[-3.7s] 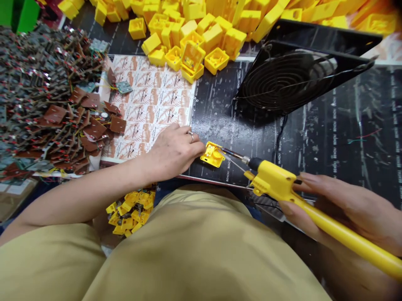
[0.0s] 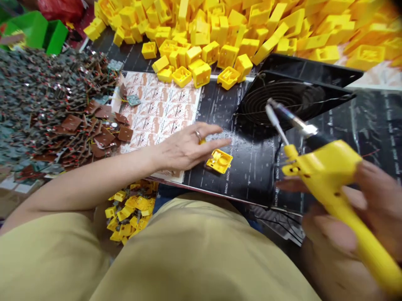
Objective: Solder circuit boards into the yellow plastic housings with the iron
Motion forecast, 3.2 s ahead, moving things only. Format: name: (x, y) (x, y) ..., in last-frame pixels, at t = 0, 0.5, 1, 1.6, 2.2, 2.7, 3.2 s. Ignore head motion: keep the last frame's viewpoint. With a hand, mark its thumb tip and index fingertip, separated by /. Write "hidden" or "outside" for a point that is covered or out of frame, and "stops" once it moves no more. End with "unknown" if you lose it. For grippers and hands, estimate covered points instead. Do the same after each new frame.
yellow plastic housing: (202, 140) (200, 156) (180, 151) (190, 155) stops
yellow plastic housing: hidden (208, 157) (208, 161) (220, 161) stops
yellow plastic housing: (219, 161) (220, 162) (227, 170) (231, 174) stops
brown circuit board with wires: hidden hidden hidden hidden hidden (88, 64) (175, 110)
brown circuit board with wires: hidden hidden hidden hidden hidden (95, 67) (187, 106)
left hand: (206, 154)/(222, 141) (199, 165)/(206, 144) (180, 161)/(188, 137) (147, 112)/(138, 99) (134, 103)/(126, 101) (107, 65)/(98, 56) (173, 102)/(172, 102)

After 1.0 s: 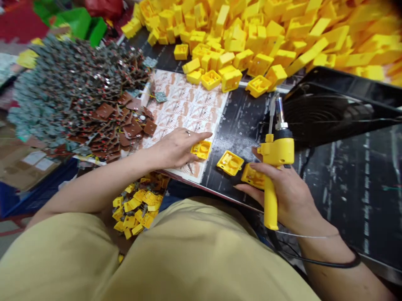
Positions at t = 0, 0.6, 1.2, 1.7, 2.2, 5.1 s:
yellow soldering iron: (274, 166) (270, 167) (269, 168) (267, 167) (274, 161) (273, 217)
yellow plastic housing: (202, 150) (211, 155) stops
yellow plastic housing: (230, 163) (240, 165) (240, 165) (240, 164) (243, 165) (243, 165)
yellow plastic housing: (254, 175) (262, 179) stops
brown circuit board with wires: hidden hidden hidden (130, 56) (202, 109) hidden
brown circuit board with wires: hidden hidden hidden (135, 60) (215, 107) (210, 122)
left hand: (200, 160)/(211, 137) (170, 108)/(162, 95) (161, 98)/(152, 96) (147, 59)/(139, 50) (203, 100)/(201, 100) (204, 167)/(201, 169)
right hand: (240, 180)/(246, 164) (245, 179)/(245, 168) (245, 175)/(247, 166) (244, 175)/(247, 166) (237, 181)/(247, 164) (271, 223)/(271, 225)

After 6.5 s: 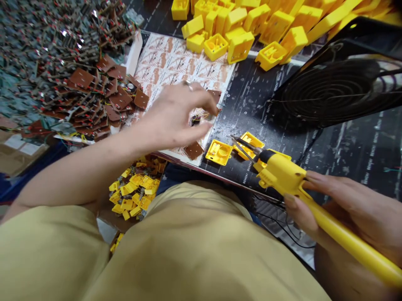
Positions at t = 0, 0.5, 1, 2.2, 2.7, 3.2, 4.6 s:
yellow soldering iron: (292, 186) (297, 192) (296, 197) hidden (271, 201) (293, 201) hidden
left hand: (210, 126)/(208, 123) (211, 152)/(208, 154) (208, 145)/(207, 151) (207, 146)/(201, 152) (204, 145)/(202, 152) (204, 145)/(202, 151) (212, 141)/(209, 144)
right hand: (286, 194)/(311, 173) (287, 203)/(307, 182) (289, 199)/(304, 182) unknown

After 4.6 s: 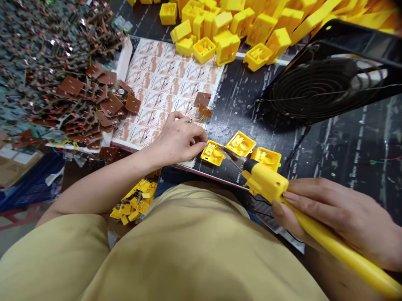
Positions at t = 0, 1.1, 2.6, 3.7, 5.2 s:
yellow soldering iron: hidden (257, 192) (273, 189) (309, 189) (253, 134)
yellow plastic housing: (213, 154) (213, 154) (213, 154) (216, 153) (218, 141)
left hand: (204, 142)/(202, 146) (203, 143)/(200, 146) (206, 140)/(203, 143) (209, 142)/(202, 144) (183, 159)/(183, 160)

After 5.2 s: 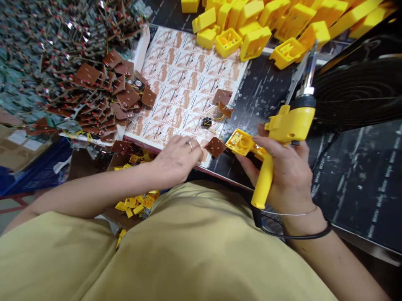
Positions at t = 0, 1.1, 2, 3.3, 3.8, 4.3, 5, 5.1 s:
yellow soldering iron: (283, 138) (291, 148) (296, 155) (290, 159) (285, 156) (293, 160) (319, 147) (305, 144)
yellow plastic housing: (259, 150) (263, 149) (263, 148) (263, 147) (261, 146) (261, 150) (267, 146) (268, 147)
brown circuit board with wires: (215, 147) (215, 147) (215, 147) (215, 147) (215, 147) (222, 153) (200, 145) (197, 144)
left hand: (198, 158)/(196, 159) (186, 153)/(184, 154) (200, 151)/(194, 152) (197, 133)/(195, 133) (205, 177)/(205, 149) (206, 193)/(212, 170) (225, 152)/(238, 135) (241, 160)/(256, 135)
right hand: (240, 156)/(253, 140) (246, 164)/(258, 147) (251, 168)/(264, 151) (250, 172)/(261, 154) (248, 168)/(256, 154) (249, 171)/(261, 156) (266, 170)/(285, 146) (259, 167)/(275, 143)

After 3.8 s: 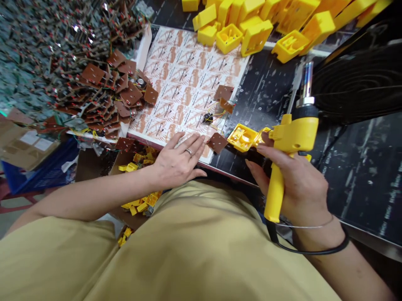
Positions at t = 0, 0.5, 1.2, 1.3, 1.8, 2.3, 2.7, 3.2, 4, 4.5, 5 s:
yellow soldering iron: (289, 149) (297, 153) (325, 139) (310, 137) (276, 148) (302, 145) (289, 138) (289, 137) (279, 139) outside (400, 210)
yellow plastic housing: (242, 138) (242, 138) (243, 137) (246, 138) (200, 153) stops
yellow plastic housing: (264, 140) (264, 144) (271, 140) (271, 141) (252, 148) (253, 147) (251, 145) (252, 143) (249, 142) stops
yellow plastic housing: hidden hidden (290, 159) (285, 158) (280, 158) (275, 159) stops
brown circuit board with wires: (217, 143) (225, 148) (202, 141) (199, 140) (184, 135) (184, 135) (184, 135) (184, 135) hidden hidden hidden
brown circuit board with wires: (224, 94) (224, 94) (224, 94) (224, 94) (226, 92) (198, 103) (180, 111) hidden hidden (184, 109) (184, 109)
left hand: (207, 173)/(208, 146) (208, 189)/(214, 165) (226, 146)/(240, 129) (243, 155)/(258, 129) (216, 113)/(226, 112) (211, 97)/(205, 106) (184, 124)/(184, 116) (194, 109)/(188, 116) (242, 125)/(229, 129) (235, 135)/(233, 137) (231, 137)/(233, 137)
right hand: (250, 163)/(258, 148) (252, 166)/(263, 148) (269, 165)/(289, 140) (262, 162)/(278, 136) (253, 162)/(254, 149) (257, 173)/(271, 146) (251, 162)/(262, 139) (248, 155)/(260, 138) (250, 154)/(259, 137) (363, 211)/(390, 187) (395, 214)/outside

